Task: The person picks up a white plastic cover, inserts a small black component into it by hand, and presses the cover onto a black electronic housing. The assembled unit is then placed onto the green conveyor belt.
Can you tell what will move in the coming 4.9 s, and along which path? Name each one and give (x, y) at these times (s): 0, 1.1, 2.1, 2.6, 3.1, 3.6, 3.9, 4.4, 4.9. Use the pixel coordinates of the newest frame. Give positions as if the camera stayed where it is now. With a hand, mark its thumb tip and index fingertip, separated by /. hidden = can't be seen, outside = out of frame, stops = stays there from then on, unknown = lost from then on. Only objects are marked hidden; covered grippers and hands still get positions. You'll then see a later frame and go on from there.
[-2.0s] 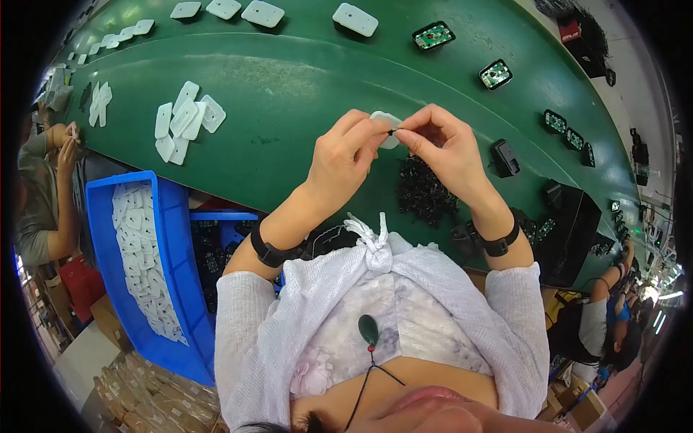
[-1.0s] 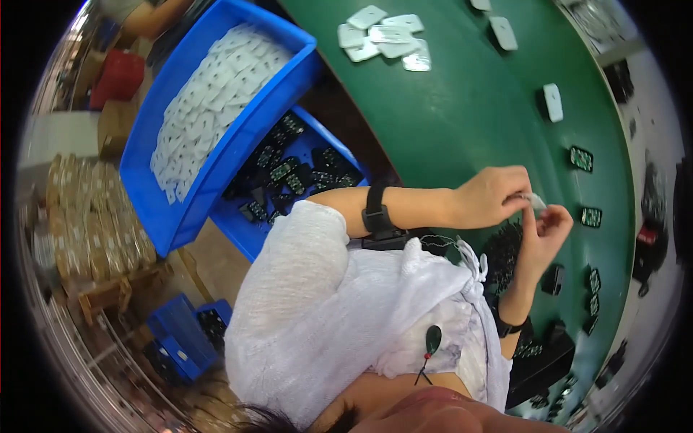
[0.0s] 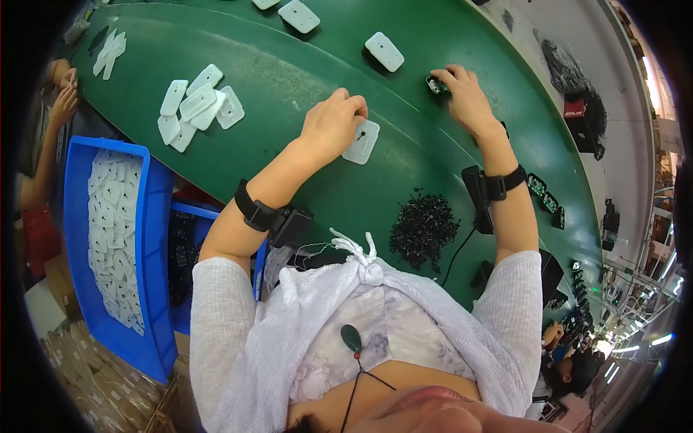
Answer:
white plastic cover: (361, 142) (377, 161) (404, 151) (417, 116) (423, 78) (430, 74) (442, 79) stops
white plastic cover: (197, 103) (197, 103) (197, 103) (197, 103) (193, 102) (183, 102) (232, 106) (383, 181) (425, 175)
black electronic housing: (439, 86) (391, 153) (394, 134) (421, 99) (423, 84) (423, 80) (435, 85) stops
left hand: (359, 118)/(359, 114) (349, 149)/(377, 123) (383, 146)/(377, 137) (305, 97)/(292, 78) (193, 109)/(189, 83) (181, 104)/(177, 87) (227, 104)/(223, 74) (375, 169)/(384, 165) (414, 180)/(428, 173)
right hand: (444, 99)/(435, 74) (406, 161)/(402, 142) (404, 140)/(401, 112) (420, 107)/(420, 78) (421, 72)/(418, 56) (427, 63)/(438, 46) (423, 168)/(426, 160) (419, 186)/(425, 181) (433, 184)/(435, 173)

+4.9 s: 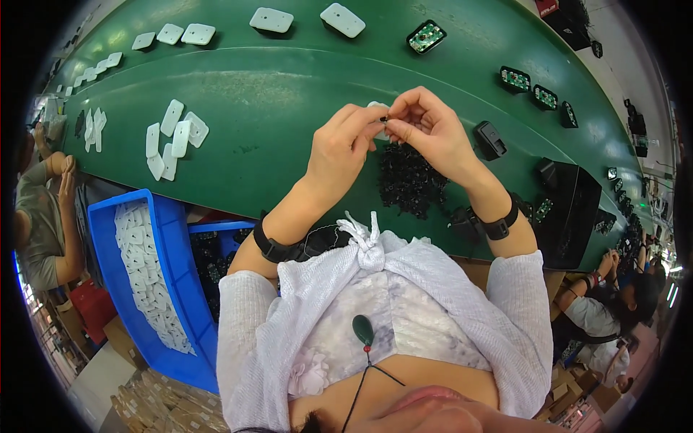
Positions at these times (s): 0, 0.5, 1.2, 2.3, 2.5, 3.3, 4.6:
white plastic cover: (378, 115) (368, 113) (361, 115) (347, 108) (350, 106) hidden (395, 70)
black electronic housing: (426, 37) (426, 37) (426, 37) (405, 44) (420, 67) (382, 106) (387, 55)
small black component: (383, 119) (370, 113) (361, 122) (347, 101) (348, 101) hidden hidden
left hand: (374, 126)/(384, 112) (358, 122)/(363, 97) (351, 123)/(349, 121) (347, 91)/(340, 79) (352, 127)/(346, 91) (348, 110)/(378, 85) (374, 86)/(375, 81)
right hand: (392, 121)/(391, 110) (379, 118)/(383, 118) (367, 127)/(378, 119) (394, 20)/(410, 24) (418, 64)/(425, 41) (389, 121)/(391, 94) (395, 66)/(391, 46)

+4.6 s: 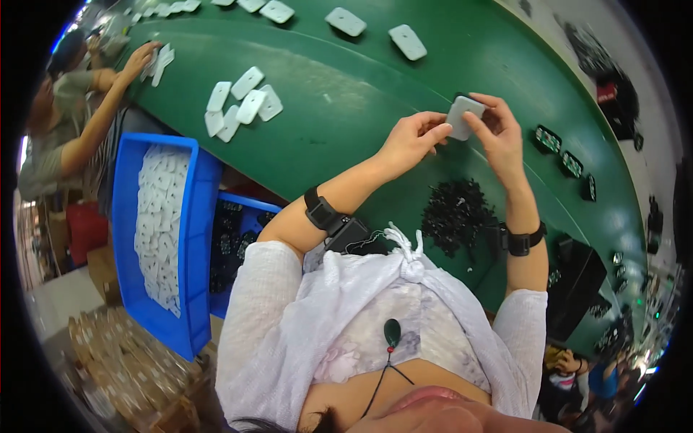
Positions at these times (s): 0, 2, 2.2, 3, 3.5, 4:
white plastic cover: (463, 117) (439, 57) stops
white plastic cover: (251, 106) (219, 92) (278, 76) (422, 156) (464, 138) (459, 146)
black electronic housing: (462, 102) (434, 65) stops
left hand: (445, 126)/(445, 121) (230, 85)/(226, 76) (274, 68)/(279, 49) (420, 126)/(426, 122) (439, 142)/(447, 137) (444, 152)/(444, 151)
right hand: (468, 114)/(469, 96) (441, 165)/(441, 161) (457, 161)/(459, 160) (446, 144)/(453, 143) (465, 153)/(469, 156) (449, 156)/(459, 156)

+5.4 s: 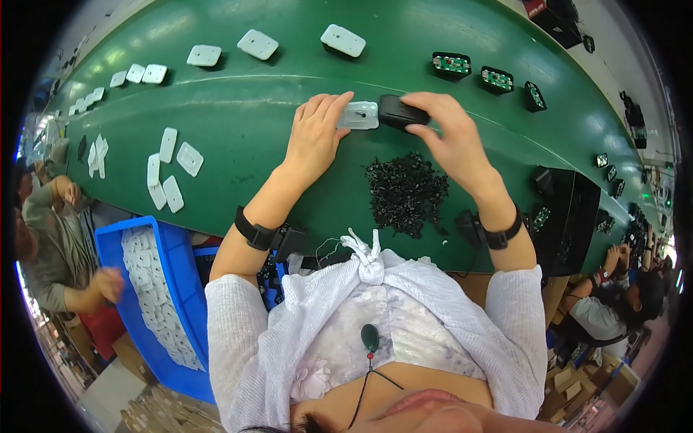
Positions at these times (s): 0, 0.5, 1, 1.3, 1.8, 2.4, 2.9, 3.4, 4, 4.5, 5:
white plastic cover: (357, 115) (357, 111) (358, 108) (358, 105) (365, 102) (376, 54) (372, 44) (352, 42) stops
white plastic cover: (189, 159) (189, 159) (189, 159) (189, 159) (189, 159) (190, 158) (189, 153) (256, 135) (374, 143) (366, 143) (333, 139)
black electronic housing: (403, 113) (353, 117) (353, 117) (349, 94) (356, 86) (375, 63) (370, 55) (350, 53) stops
small black component: hidden hidden hidden hidden hidden hidden hidden hidden (397, 145) (373, 143) (334, 142)
left hand: (344, 129)/(347, 94) (322, 125)/(344, 99) (333, 138)/(345, 108) (346, 117)/(342, 103) (347, 118)/(356, 112) (202, 156)/(181, 155) (194, 161)/(175, 149) (253, 147)/(246, 122) (366, 148)/(379, 135) (363, 148)/(366, 145) (328, 149)/(331, 137)
right hand: (415, 126)/(413, 98) (369, 123)/(357, 102) (369, 124)/(355, 101) (364, 92)/(358, 75) (363, 95)/(361, 71) (370, 49)/(364, 35) (379, 35)/(377, 17) (466, 160)/(478, 156) (404, 146)/(393, 135) (383, 146)/(382, 140) (351, 143)/(358, 141)

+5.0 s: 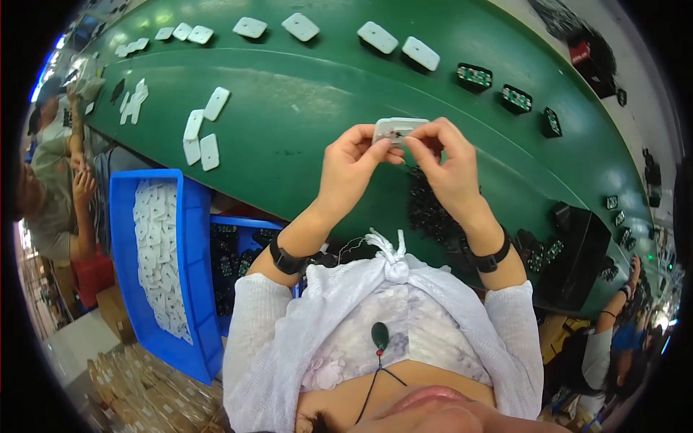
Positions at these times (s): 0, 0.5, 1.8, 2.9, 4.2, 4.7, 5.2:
white plastic cover: (400, 131) (406, 130) (378, 124) (388, 130) (410, 117) (444, 77) (444, 65)
white plastic cover: (217, 103) (217, 103) (217, 103) (217, 103) (217, 103) (221, 97) (220, 89)
black electronic housing: (473, 77) (473, 77) (462, 72) (390, 120) (408, 97) (440, 84) (439, 74)
small black component: (396, 135) hidden (378, 118) hidden hidden hidden hidden
left hand: (389, 140)/(392, 131) (396, 141)/(395, 137) (376, 107)/(377, 99) (360, 129)/(377, 108) (388, 128)/(389, 118) (233, 92)/(213, 84) (217, 91)/(215, 88)
right hand: (412, 140)/(419, 139) (406, 138)/(413, 141) (458, 87)/(461, 62) (412, 131)/(398, 109) (411, 116)/(406, 82) (440, 69)/(439, 53) (454, 70)/(458, 55)

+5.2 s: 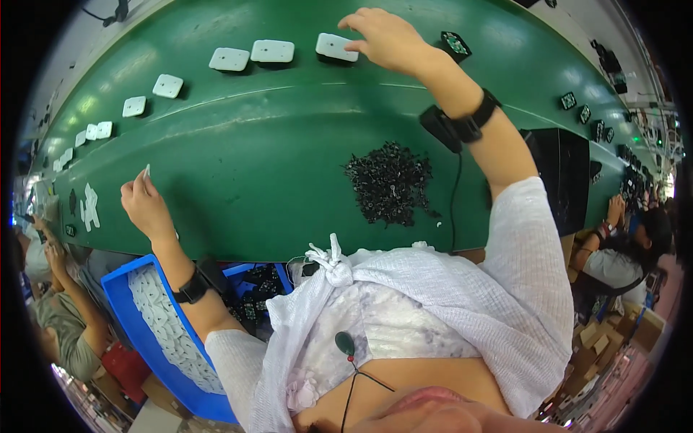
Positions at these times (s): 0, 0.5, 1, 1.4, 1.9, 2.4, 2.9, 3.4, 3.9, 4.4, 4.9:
white plastic cover: (337, 47) (316, 47) stops
white plastic cover: (146, 174) (318, 157) (351, 150) (351, 142) (343, 148) (342, 138) (334, 144) (343, 148) (310, 126) (312, 120) (317, 133)
black electronic housing: (336, 57) (316, 59) stops
black electronic housing: (393, 44) (393, 44) (393, 44) (393, 44) (393, 44) (393, 44) (393, 44) (393, 44) (367, 38) (374, 98) (320, 122)
small black component: hidden hidden hidden (373, 122) (344, 142) (338, 146) (325, 136) (315, 128) (307, 123) (311, 117) hidden
left hand: (146, 176)/(144, 174) (300, 156)/(307, 145) (335, 148)/(342, 139) (341, 145)/(346, 132) (341, 149)/(342, 139) (335, 150)/(336, 144) (328, 156)/(326, 155) (329, 154)/(334, 152) (294, 114)/(294, 108) (319, 139)/(303, 110) (303, 140)/(308, 106)
right hand: (347, 48)/(346, 30) (393, 142)/(393, 135) (392, 132)/(393, 130) (374, 125)/(377, 120) (353, 144)/(356, 133) (350, 147)/(355, 144) (337, 154)/(349, 141) (344, 154)/(361, 147) (371, 50)/(367, 26) (388, 98)/(386, 80) (348, 123)/(333, 102)

